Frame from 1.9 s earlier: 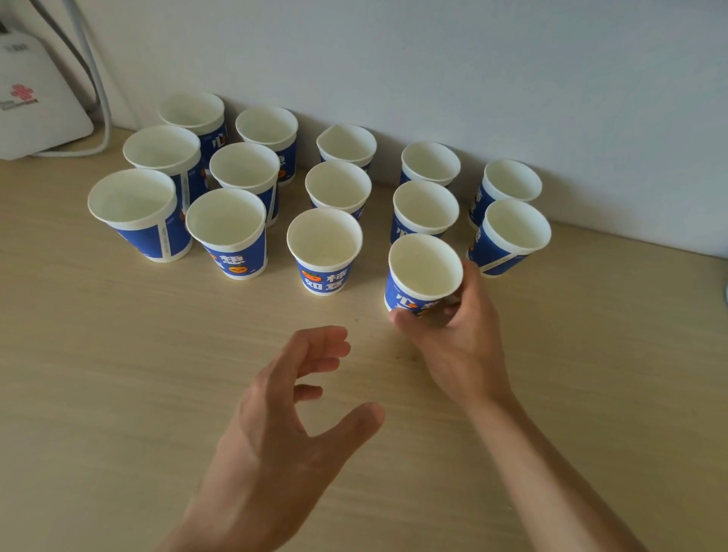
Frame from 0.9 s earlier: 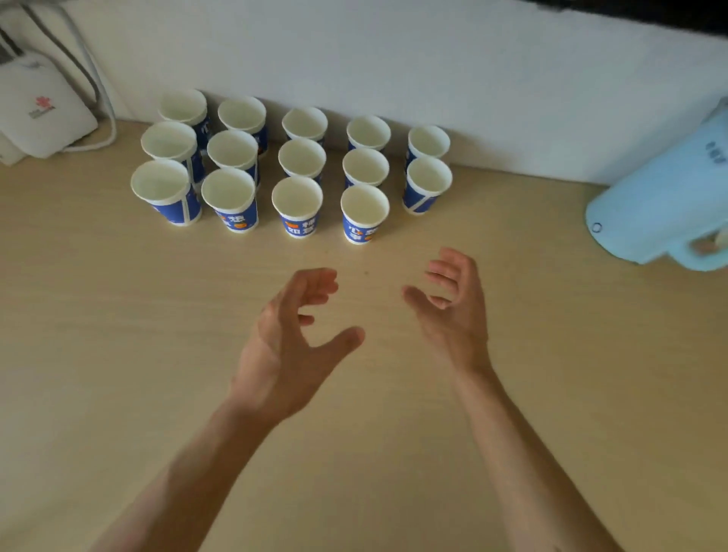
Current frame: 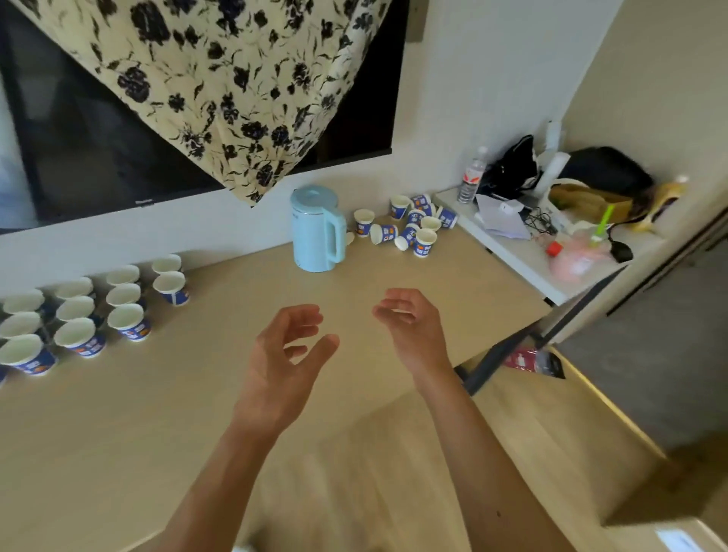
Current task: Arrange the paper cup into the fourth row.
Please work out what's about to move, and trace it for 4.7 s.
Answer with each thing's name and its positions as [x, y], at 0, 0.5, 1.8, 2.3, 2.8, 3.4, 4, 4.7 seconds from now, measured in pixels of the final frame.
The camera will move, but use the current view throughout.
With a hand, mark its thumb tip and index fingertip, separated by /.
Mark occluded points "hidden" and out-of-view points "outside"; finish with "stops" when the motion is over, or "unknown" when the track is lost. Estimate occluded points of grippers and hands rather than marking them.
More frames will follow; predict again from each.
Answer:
blue and white paper cup: [424, 242] [424, 242] [424, 240] [421, 239] [442, 226] [430, 253] [420, 261] [381, 289]
blue and white paper cup: [406, 238] [406, 238] [406, 238] [406, 238] [406, 238] [412, 257] [402, 258] [393, 276]
left hand: [334, 336]/[321, 313] [438, 297]/[433, 279] [446, 230]/[437, 226] [447, 237]/[434, 233] [459, 232]/[436, 220] [450, 250]/[431, 246] [439, 258]/[422, 255] [408, 284]/[388, 281]
right hand: [373, 308]/[382, 297] [471, 291]/[477, 283] [415, 246]/[435, 235] [415, 238]/[426, 231] [456, 211]/[439, 214] [430, 248]/[417, 240] [412, 243]/[409, 234] [419, 266]/[399, 263]

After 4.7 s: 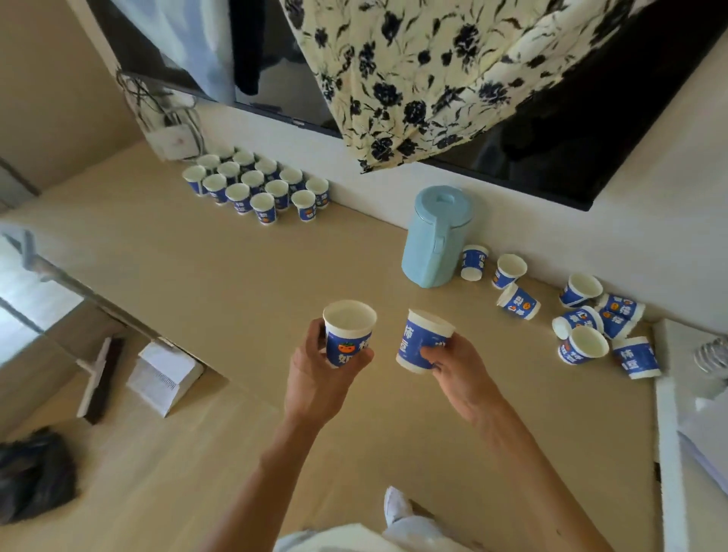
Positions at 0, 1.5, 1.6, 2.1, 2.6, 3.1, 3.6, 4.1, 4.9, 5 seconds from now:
blue and white paper cup: [347, 331] [142, 198] [161, 200] [210, 202] [212, 210] [201, 203] [168, 189] [176, 189] stops
blue and white paper cup: [424, 341] [240, 233] [253, 234] [289, 220] stops
left hand: [366, 353]/[347, 329] [169, 228]/[160, 208] [182, 230]/[177, 211] [217, 228]/[225, 214] [221, 236]/[226, 218] [213, 229]/[216, 211] [182, 205]/[176, 190] [189, 204]/[180, 188] [189, 207]/[178, 188] [184, 212]/[170, 192]
right hand: [420, 354]/[415, 330] [223, 237]/[247, 229] [237, 239]/[258, 231] [274, 224]/[293, 213] [281, 227]/[296, 213] [269, 244]/[276, 227] [210, 222]/[218, 212] [207, 222]/[210, 210] [210, 226]/[213, 213] [211, 228]/[215, 215]

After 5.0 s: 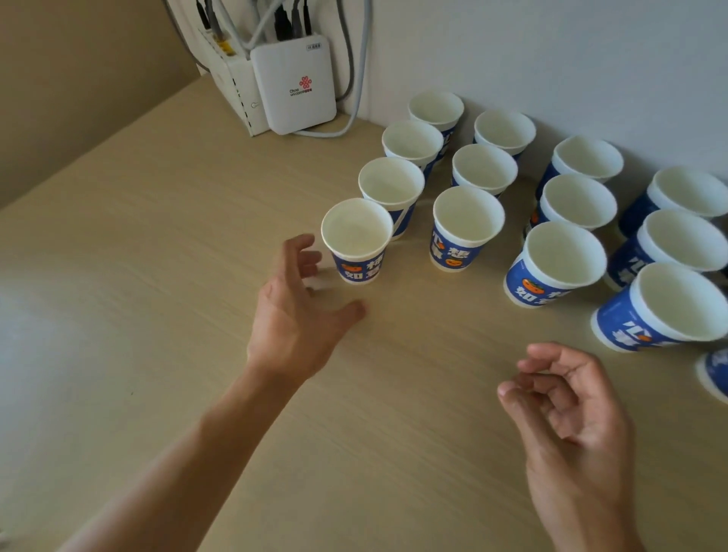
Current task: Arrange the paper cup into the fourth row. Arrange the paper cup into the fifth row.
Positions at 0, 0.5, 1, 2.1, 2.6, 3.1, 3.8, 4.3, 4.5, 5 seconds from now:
left hand: [367, 305]/[318, 240] [487, 431]/[460, 324] unknown
right hand: [499, 388]/[527, 354] [708, 490]/outside unknown

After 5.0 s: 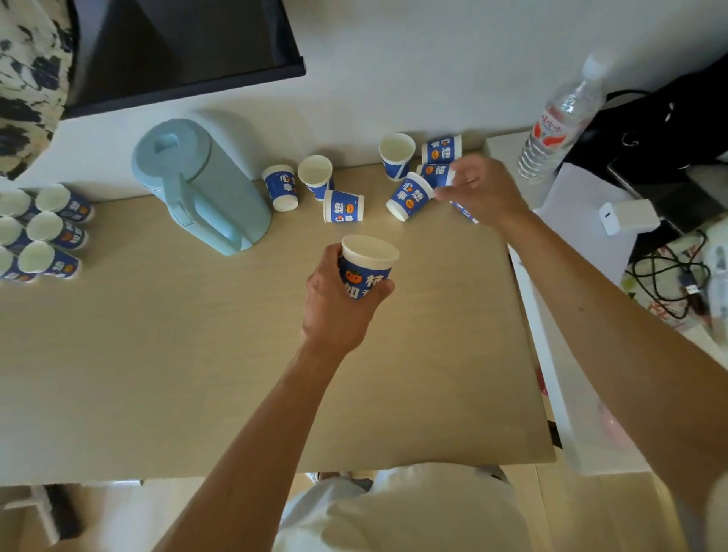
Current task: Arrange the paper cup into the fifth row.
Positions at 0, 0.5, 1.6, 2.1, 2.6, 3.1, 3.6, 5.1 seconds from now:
blue and white paper cup: [365, 266] [332, 290] outside outside outside outside outside outside
blue and white paper cup: [465, 211] [458, 199] [71, 416] outside outside outside outside outside
left hand: [390, 284]/[355, 254] [358, 310]/[320, 282] outside outside outside outside outside outside
right hand: [431, 195]/[448, 171] [448, 219]/[476, 187] [61, 442]/[73, 383] outside outside outside outside outside

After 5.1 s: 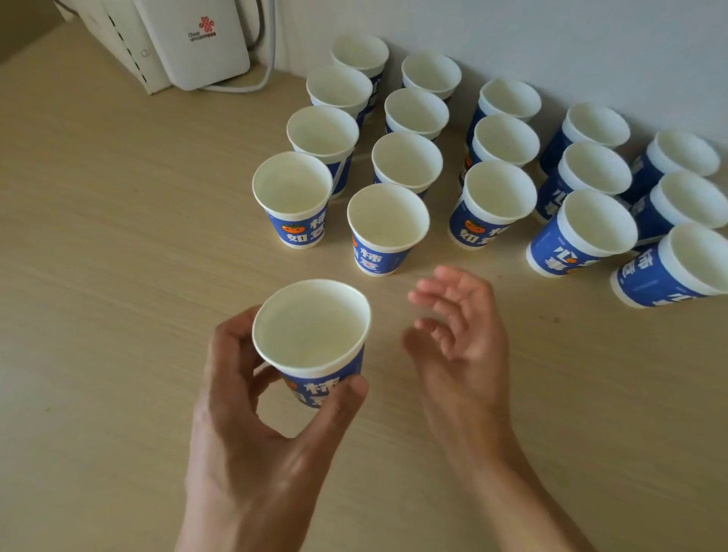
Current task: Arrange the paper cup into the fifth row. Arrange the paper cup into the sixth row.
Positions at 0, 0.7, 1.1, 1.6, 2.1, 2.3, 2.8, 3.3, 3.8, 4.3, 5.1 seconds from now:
blue and white paper cup: [314, 341] [501, 298] [479, 266] [483, 260] [473, 264] stops
left hand: [362, 401]/[299, 312] [489, 442]/[426, 330] [460, 467]/[404, 355] [451, 475]/[397, 361] [633, 520]/[504, 335] unknown
right hand: [402, 334]/[431, 273] [460, 333]/[529, 260] [447, 296]/[512, 241] [451, 297]/[521, 245] [571, 369]/[660, 326] outside unknown

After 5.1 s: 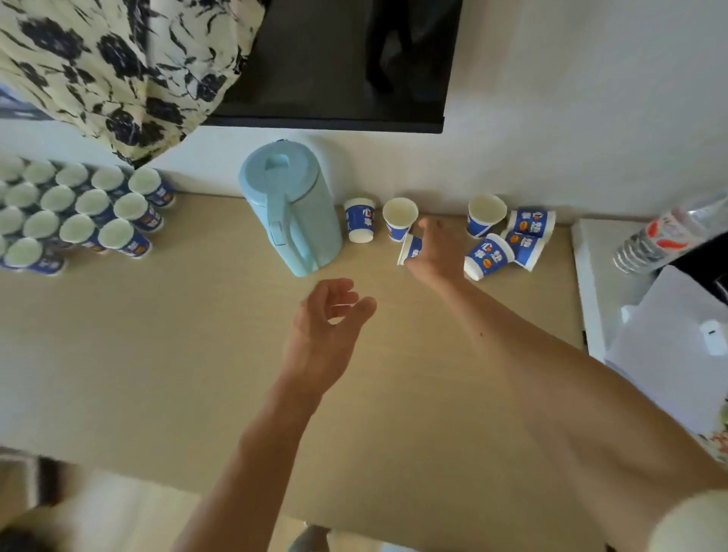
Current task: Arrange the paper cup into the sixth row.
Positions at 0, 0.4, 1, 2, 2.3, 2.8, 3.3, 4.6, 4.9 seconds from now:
blue and white paper cup: [413, 249] [403, 270] [386, 285] [352, 305] [327, 315] [122, 388] outside outside outside
blue and white paper cup: [488, 257] [488, 257] [488, 257] [487, 256] [455, 268] [290, 312] [70, 452] [43, 301] [35, 303]
left hand: [374, 298]/[357, 285] [361, 315]/[346, 302] [423, 301]/[396, 280] [383, 316]/[357, 292] [354, 331]/[325, 301] [101, 457]/[75, 401] outside outside outside
right hand: [412, 258]/[421, 232] [409, 284]/[414, 256] [390, 317]/[418, 278] [469, 244]/[488, 260] [438, 276]/[462, 267] [266, 344]/[292, 299] [38, 495]/[76, 437] [7, 318]/[52, 293] outside/[48, 296]

